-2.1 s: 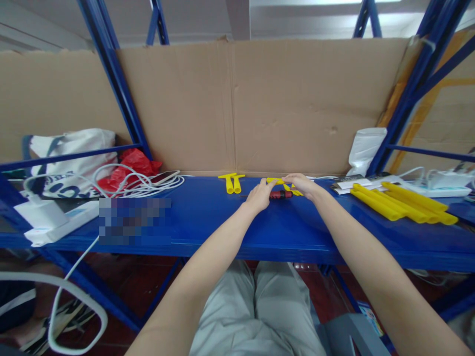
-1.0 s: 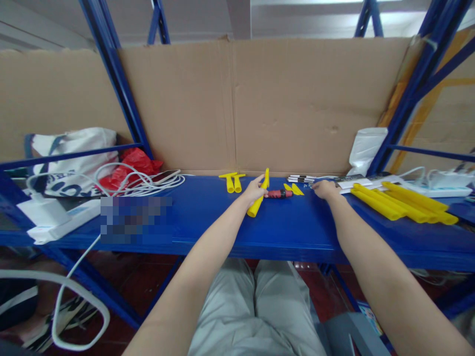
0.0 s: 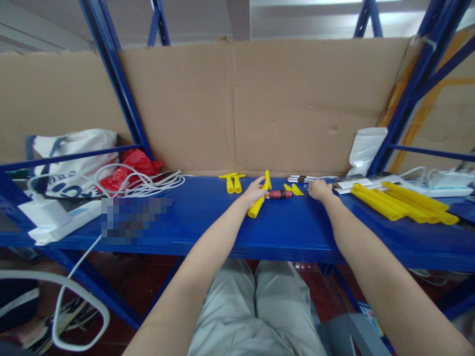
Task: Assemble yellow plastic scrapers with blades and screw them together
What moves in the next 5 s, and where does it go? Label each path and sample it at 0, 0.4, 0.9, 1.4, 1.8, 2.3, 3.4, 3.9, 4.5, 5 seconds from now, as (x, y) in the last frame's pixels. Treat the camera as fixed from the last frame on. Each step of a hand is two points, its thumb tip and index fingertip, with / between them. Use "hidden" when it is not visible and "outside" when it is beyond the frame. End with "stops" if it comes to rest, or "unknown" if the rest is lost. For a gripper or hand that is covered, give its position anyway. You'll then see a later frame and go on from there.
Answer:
red and black screwdriver: (278, 195) (278, 195) (278, 195) (278, 195) (278, 195) (278, 195) (284, 179) (302, 165) (298, 166) (297, 166)
left hand: (268, 196)/(265, 176) (271, 193)/(268, 175) (274, 195)/(274, 176) (274, 195)/(275, 176) (275, 194)/(276, 174) (269, 188)/(265, 171) (260, 186)/(251, 174) (262, 191)/(256, 177) (265, 193)/(263, 180) (265, 192)/(262, 179)
right hand: (311, 189)/(308, 190) (287, 177)/(284, 179) (280, 177)/(279, 179) (280, 176)/(280, 177) (278, 175)/(279, 173) (279, 181)/(281, 177) (289, 169)/(294, 173) (316, 151)/(319, 159) (313, 150)/(316, 159) (310, 150)/(313, 157)

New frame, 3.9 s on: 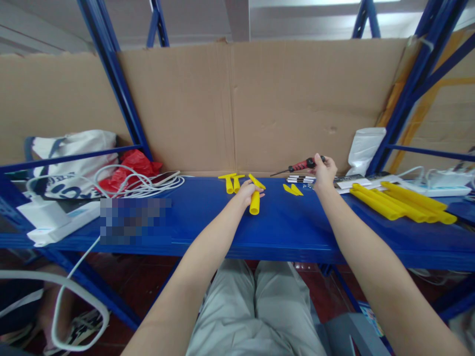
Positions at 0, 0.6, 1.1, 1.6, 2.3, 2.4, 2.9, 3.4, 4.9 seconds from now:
red and black screwdriver: (301, 165) (297, 166) (296, 166) (289, 167) stops
right hand: (315, 151)/(318, 159) (312, 150)/(315, 159) (309, 150)/(312, 157) (302, 158)/(303, 156) (304, 151)/(303, 160) (304, 151)/(304, 160) (304, 151)/(302, 159) (303, 152)/(306, 161) (306, 150)/(308, 161)

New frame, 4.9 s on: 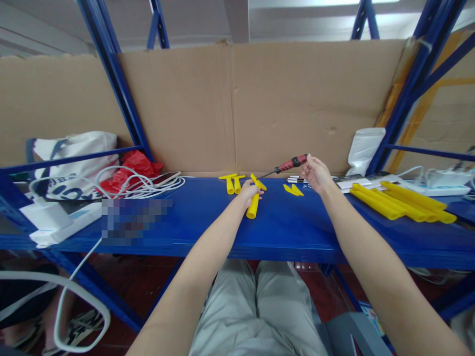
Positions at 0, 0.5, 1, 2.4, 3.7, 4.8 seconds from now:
red and black screwdriver: (288, 165) (289, 168) (288, 165) (289, 168) (295, 177) (304, 197)
right hand: (306, 150)/(308, 161) (308, 149)/(304, 158) (305, 153)/(307, 159) (302, 153)/(310, 164) (304, 160)/(314, 166) (312, 189)/(316, 196)

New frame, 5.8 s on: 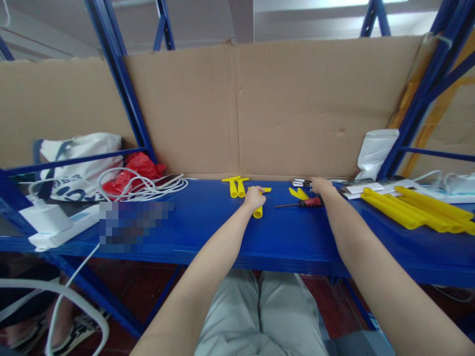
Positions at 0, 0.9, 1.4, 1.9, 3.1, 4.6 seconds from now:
yellow plastic scraper: (258, 205) (259, 206) (259, 205) (259, 205) (259, 202) (246, 185)
black and white packaging card: (307, 181) (309, 172) (279, 176) (279, 170) (280, 170) (283, 174)
left hand: (260, 198)/(265, 192) (261, 197)/(266, 192) (263, 174)/(267, 178) (267, 180)/(270, 183) (264, 199)/(261, 196) (240, 178)/(242, 178)
right hand: (313, 187)/(311, 184) (316, 174)/(314, 173) (293, 177)/(289, 178) (295, 172)/(290, 166) (293, 175)/(295, 178) (295, 167)/(300, 173)

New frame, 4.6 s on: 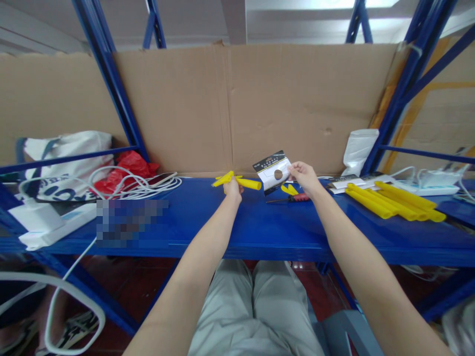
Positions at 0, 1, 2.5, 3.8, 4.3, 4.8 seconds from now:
yellow plastic scraper: (239, 182) (272, 188) (275, 198) (312, 182) (375, 183) (374, 191)
black and white packaging card: (273, 171) (263, 174) (258, 178) (305, 155) (364, 162) (357, 178)
left hand: (233, 176)/(235, 176) (258, 177)/(258, 177) (254, 181)/(245, 167) (255, 180)/(246, 173) (256, 180)/(247, 173) (258, 182)/(251, 174)
right hand: (284, 164)/(289, 170) (274, 173)/(279, 176) (266, 187)/(268, 179) (305, 177)/(298, 166) (367, 181)/(356, 175) (364, 184)/(361, 183)

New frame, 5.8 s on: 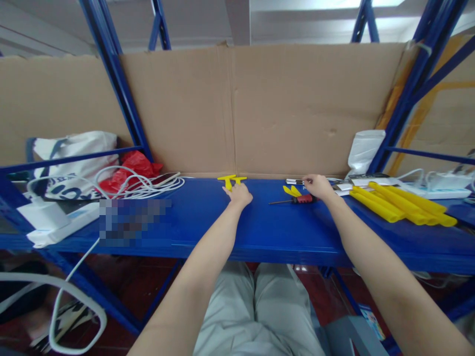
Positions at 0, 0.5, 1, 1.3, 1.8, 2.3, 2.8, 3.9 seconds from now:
yellow plastic scraper handle: (238, 183) (259, 190) (260, 190) (251, 197) (250, 198) (250, 198) (251, 199) (253, 194)
thin metal scraper blade: (317, 190) (317, 190) (317, 190) (317, 190) (318, 189) (319, 189) (293, 173) (274, 179)
left hand: (247, 194)/(244, 187) (255, 191)/(249, 188) (258, 194)/(259, 195) (258, 191)/(254, 191) (264, 199)/(264, 192) (265, 200)/(264, 193) (258, 195)/(262, 192) (266, 189)/(273, 181)
right hand: (305, 181)/(300, 181) (306, 181)/(302, 181) (319, 181)/(315, 178) (324, 190)/(324, 189) unknown

